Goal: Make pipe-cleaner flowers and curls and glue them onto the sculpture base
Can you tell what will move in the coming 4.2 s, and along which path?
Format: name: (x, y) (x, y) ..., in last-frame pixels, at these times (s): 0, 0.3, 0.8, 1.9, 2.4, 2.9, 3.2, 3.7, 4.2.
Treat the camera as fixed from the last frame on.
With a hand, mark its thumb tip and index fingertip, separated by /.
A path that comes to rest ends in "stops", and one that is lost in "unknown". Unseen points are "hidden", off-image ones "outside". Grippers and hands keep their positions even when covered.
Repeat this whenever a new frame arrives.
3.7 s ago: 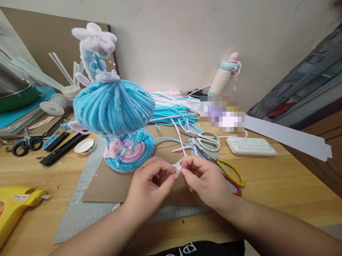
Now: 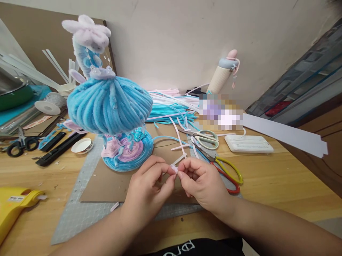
left hand: (169, 174)/(175, 174) (169, 173)/(174, 174) (169, 178)/(174, 178) (169, 172)/(173, 174) (169, 174)/(173, 175) (178, 169)/(176, 172) (177, 169)/(178, 174) (180, 173)/(177, 180) (182, 179)/(177, 186)
right hand: (176, 174)/(178, 175) (177, 171)/(179, 173) (178, 174)/(180, 176) (180, 173)/(175, 173) (183, 172)/(177, 176) (182, 172)/(175, 172) (182, 174)/(175, 174) (179, 175)/(177, 176) (183, 178)/(178, 181)

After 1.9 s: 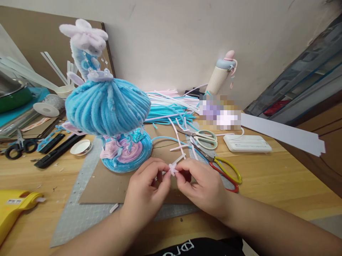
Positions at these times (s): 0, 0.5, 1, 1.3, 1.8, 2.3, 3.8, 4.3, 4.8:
left hand: (167, 173)/(171, 174) (167, 174)/(172, 176) (176, 169)/(175, 172) (176, 170)/(176, 174) (179, 174)/(176, 181) (180, 179)/(175, 186) (178, 178)/(172, 181) (177, 171)/(174, 175) (174, 169)/(176, 179)
right hand: (179, 173)/(174, 173) (182, 173)/(176, 176) (180, 172)/(173, 173) (181, 174)/(173, 175) (177, 175)/(175, 177) (182, 178)/(177, 181) (174, 175)/(180, 181) (176, 171)/(174, 174) (179, 174)/(173, 176)

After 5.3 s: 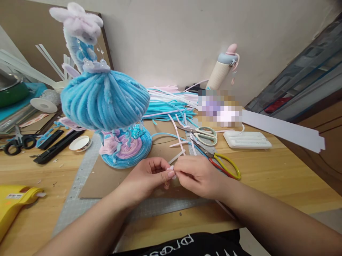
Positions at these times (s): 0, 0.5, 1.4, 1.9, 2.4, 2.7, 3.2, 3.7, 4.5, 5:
pale pink pipe-cleaner flower: (173, 171) (171, 165) (169, 165) (172, 166) (173, 168) (170, 167) (171, 167) (170, 164) (171, 172) (175, 172)
left hand: (178, 171)/(171, 176) (175, 167)/(171, 170) (175, 166)/(169, 175) (174, 169)/(171, 174) (175, 164)/(172, 173) (174, 164)/(172, 175) (175, 168)/(171, 174) (175, 165)/(171, 171) (175, 166)/(169, 177) (176, 174)/(171, 183)
right hand: (179, 173)/(183, 183) (173, 167)/(179, 175) (176, 172)/(175, 175) (173, 167)/(176, 170) (175, 164)/(174, 168) (176, 171)/(173, 175) (176, 169)/(177, 176) (172, 165)/(174, 170) (176, 172)/(174, 177) (176, 172)/(179, 176)

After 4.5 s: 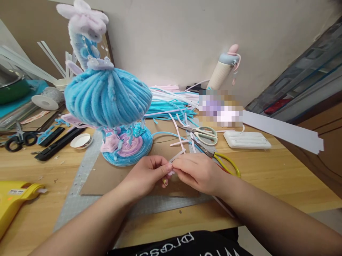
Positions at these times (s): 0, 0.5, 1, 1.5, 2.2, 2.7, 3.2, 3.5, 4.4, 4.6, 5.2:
pale pink pipe-cleaner flower: (171, 170) (176, 170) (172, 159) (173, 163) (171, 159) (174, 166) (175, 169) (173, 161) (173, 167) (173, 165) (172, 160)
left hand: (176, 164)/(170, 175) (176, 172)/(171, 181) (170, 156)/(171, 160) (177, 164)/(174, 167) (175, 162)/(172, 164) (173, 167)/(173, 170) (175, 169)/(173, 170) (175, 166)/(172, 169) (174, 171)/(172, 170) (175, 168)/(171, 167) (168, 167)/(170, 169)
right hand: (176, 170)/(174, 175) (176, 170)/(180, 174) (172, 162)/(173, 168) (172, 162)/(176, 172) (172, 158)/(177, 166) (172, 160)/(177, 171) (172, 162)/(177, 174) (171, 163)/(174, 174) (170, 163)/(174, 177) (171, 162)/(174, 174) (170, 160)/(173, 174)

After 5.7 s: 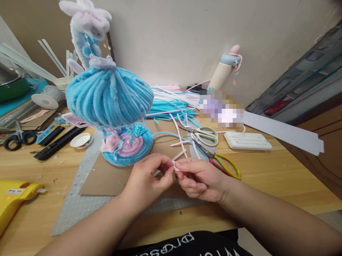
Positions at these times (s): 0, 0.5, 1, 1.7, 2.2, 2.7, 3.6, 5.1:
left hand: (170, 169)/(173, 171) (174, 167)/(171, 169) (177, 163)/(175, 172) (176, 164)/(173, 169) (178, 165)/(173, 166) (177, 166)/(174, 168) (170, 168)/(173, 172) (177, 167)/(173, 173)

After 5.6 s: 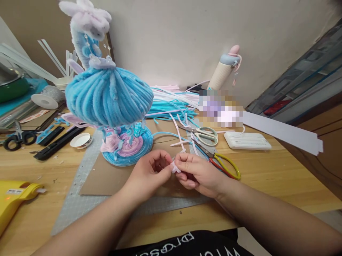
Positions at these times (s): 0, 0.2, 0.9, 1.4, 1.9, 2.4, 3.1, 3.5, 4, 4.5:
left hand: (176, 166)/(172, 166) (174, 165)/(173, 166) (173, 168)/(174, 171) (170, 170)/(171, 173) (175, 163)/(173, 165) (177, 167)/(172, 170) (174, 169)/(176, 169) (170, 173)/(173, 174) (174, 167)/(172, 169) (177, 167)/(175, 171)

